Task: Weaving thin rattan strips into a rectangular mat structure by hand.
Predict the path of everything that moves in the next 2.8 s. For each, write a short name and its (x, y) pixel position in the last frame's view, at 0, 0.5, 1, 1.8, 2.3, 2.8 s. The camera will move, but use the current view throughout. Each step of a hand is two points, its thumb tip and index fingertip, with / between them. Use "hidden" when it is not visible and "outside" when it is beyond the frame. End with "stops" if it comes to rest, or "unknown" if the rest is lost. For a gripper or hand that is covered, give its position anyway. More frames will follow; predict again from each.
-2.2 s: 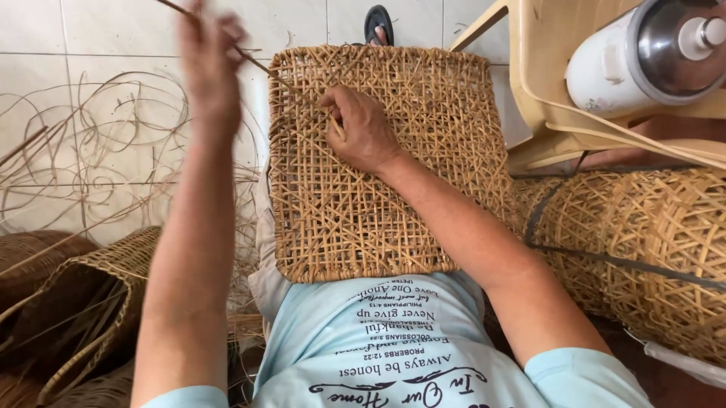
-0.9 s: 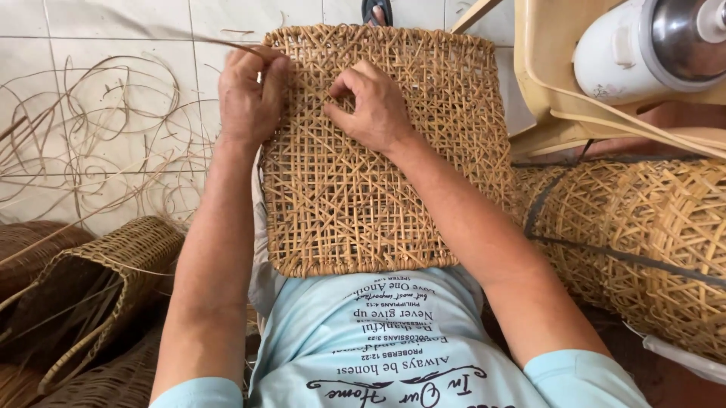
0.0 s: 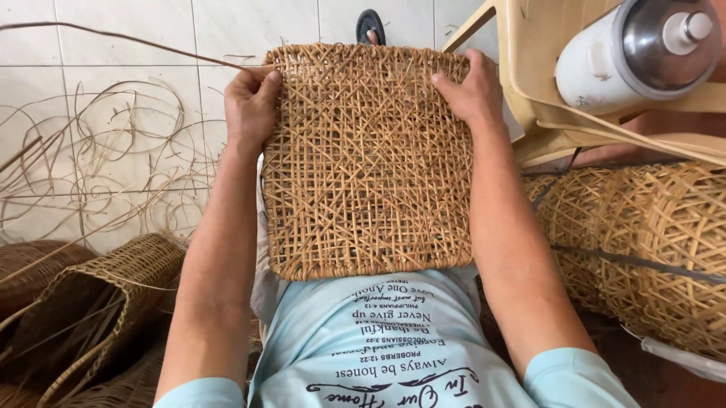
rectangular woven rattan mat: (372, 161) (393, 121) (440, 100) (418, 116) (415, 124) (410, 134)
long thin rattan strip: (142, 42) (74, 65) (30, 119) (60, 105) (198, 41) outside
left hand: (276, 75)/(278, 77) (250, 33)/(247, 28) (289, 24)/(285, 18) (290, 30)/(298, 31) unknown
right hand: (437, 77)/(468, 50) outside outside outside unknown

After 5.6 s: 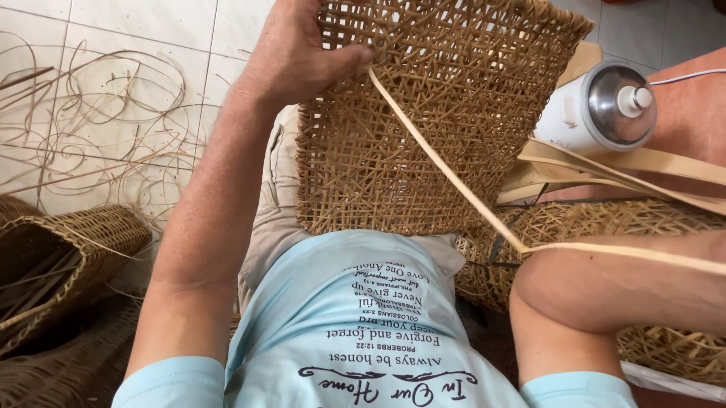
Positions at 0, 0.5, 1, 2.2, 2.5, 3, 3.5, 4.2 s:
long thin rattan strip: hidden hidden (411, 332) (528, 99) (600, 45) (614, 108) (529, 66) (418, 244)
left hand: (364, 49)/outside (371, 85)/outside (384, 103)/outside (342, 46)/(362, 15) (344, 11)/(365, 36) (366, 35)/(359, 46) (370, 24)/(360, 19) (356, 58)/outside

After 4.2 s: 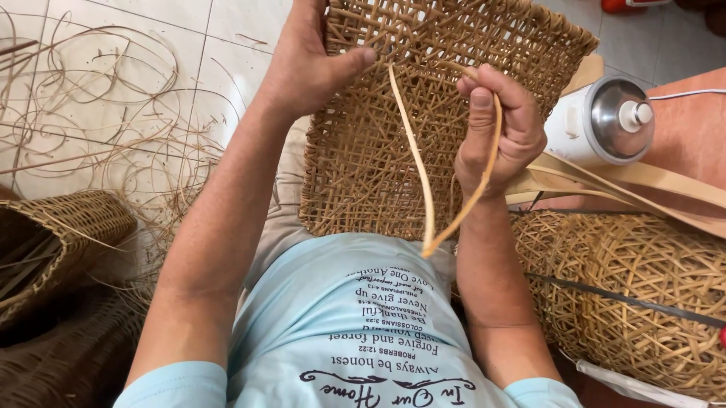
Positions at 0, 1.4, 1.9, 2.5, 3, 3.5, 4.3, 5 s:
rectangular woven rattan mat: (425, 113) (439, 117) (436, 116) (435, 118) (432, 119) (431, 120) (431, 123) (439, 120)
long thin rattan strip: (428, 252) (438, 266) (471, 255) (509, 186) (442, 35) (472, 35) (534, 53) (577, 60)
left hand: (371, 52)/outside (413, 112)/outside (413, 115)/(368, 3) (413, 118)/(367, 2) (388, 85)/(364, 0) (371, 71)/outside (370, 72)/(367, 1) (368, 66)/outside
right hand: (478, 93)/(485, 77) (438, 123)/(441, 113) (438, 120)/(442, 110) (427, 105)/(426, 94) (418, 69)/(409, 62) (421, 75)/(416, 64) (420, 81)/(416, 84) (429, 89)/(425, 84)

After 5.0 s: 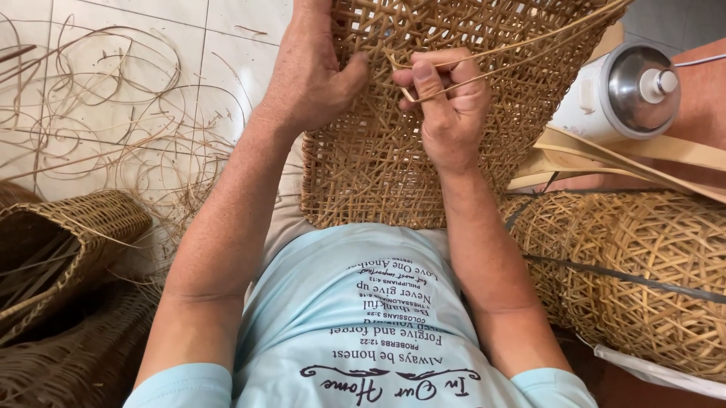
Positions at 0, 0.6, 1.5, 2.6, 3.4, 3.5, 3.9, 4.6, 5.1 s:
rectangular woven rattan mat: (433, 102) (437, 99) (441, 100) (434, 102) (433, 102) (435, 102) (435, 105) (444, 105) (451, 109)
long thin rattan strip: (579, 25) (636, 80) (613, 200) (500, 58) (540, 41) (531, 45) (669, 140) (662, 60) (635, 38)
left hand: (355, 49)/outside (362, 48)/outside (420, 96)/outside (427, 90)/outside (426, 86)/outside (427, 87)/outside (408, 49)/(388, 20) (411, 45)/(406, 27) (433, 69)/(396, 5)
right hand: (419, 69)/(415, 64) (413, 81)/(414, 70) (435, 81)/(433, 70) (402, 14)/(403, 35) (406, 33)/(400, 37) (403, 33)/(398, 36) (421, 54)/(426, 43) (415, 41)/(417, 34) (442, 42)/(445, 35)

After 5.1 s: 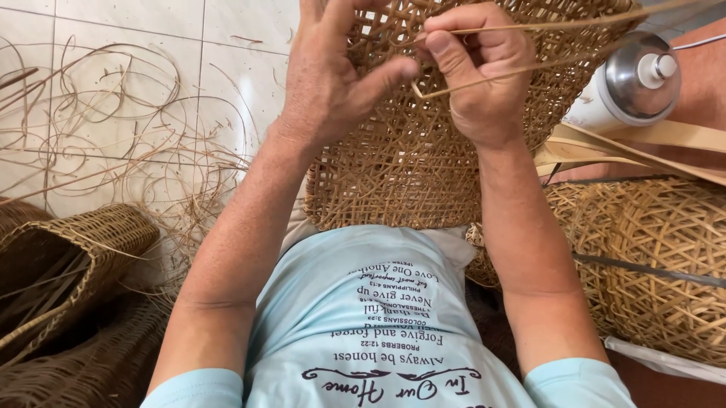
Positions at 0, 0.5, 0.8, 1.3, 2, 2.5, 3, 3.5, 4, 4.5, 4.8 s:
long thin rattan strip: (624, 20) (572, 50) (536, 41) (472, 27) (511, 33) (474, 26) (437, 92) (500, 44) (432, 92) (570, 43) (470, 77)
left hand: (422, 62)/outside (449, 106)/outside (451, 105)/outside (441, 80)/outside (440, 89)/outside (439, 83)/outside (401, 77)/outside (415, 70)/outside (417, 71)/outside stops
right hand: (430, 35)/(433, 27) (435, 32)/(431, 35) (424, 18)/(424, 41) outside/(426, 22) outside/(421, 6) (400, 11)/(394, 12) outside (412, 13)/(403, 5) outside/(398, 2) (422, 17)/(420, 11) (402, 9)/(386, 3)

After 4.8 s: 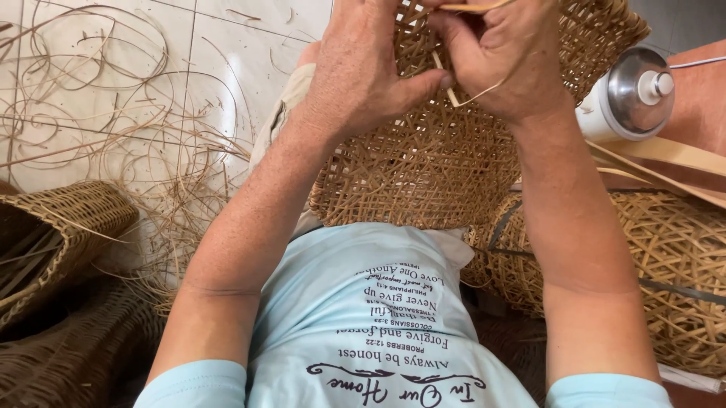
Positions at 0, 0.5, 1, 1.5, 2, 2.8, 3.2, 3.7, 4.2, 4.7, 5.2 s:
rectangular woven rattan mat: (456, 104) (456, 104) (461, 112) (459, 114) (465, 116) (488, 123) (493, 120) (483, 127) stops
long thin rattan strip: (499, 84) (513, 41) (456, 2) (467, 56) (712, 157) outside outside (715, 113) (595, 82) (563, 72) (533, 60)
left hand: (445, 76)/outside (425, 45)/outside (424, 50)/(416, 4) (423, 48)/outside (425, 59)/(418, 27) (441, 60)/(455, 50) (485, 113)/(442, 13) (464, 109)/outside (471, 109)/outside (483, 100)/(453, 17) (449, 79)/(439, 76)
right hand: (438, 8)/outside (429, 18)/(421, 8) (427, 24)/(426, 28) (426, 41)/(422, 35) (457, 50)/(460, 43) (464, 79)/(472, 64) (513, 65)/(516, 55) (499, 51)/(489, 52) (484, 39)/(474, 54) (476, 17)/(486, 40) (485, 25)/(496, 36)

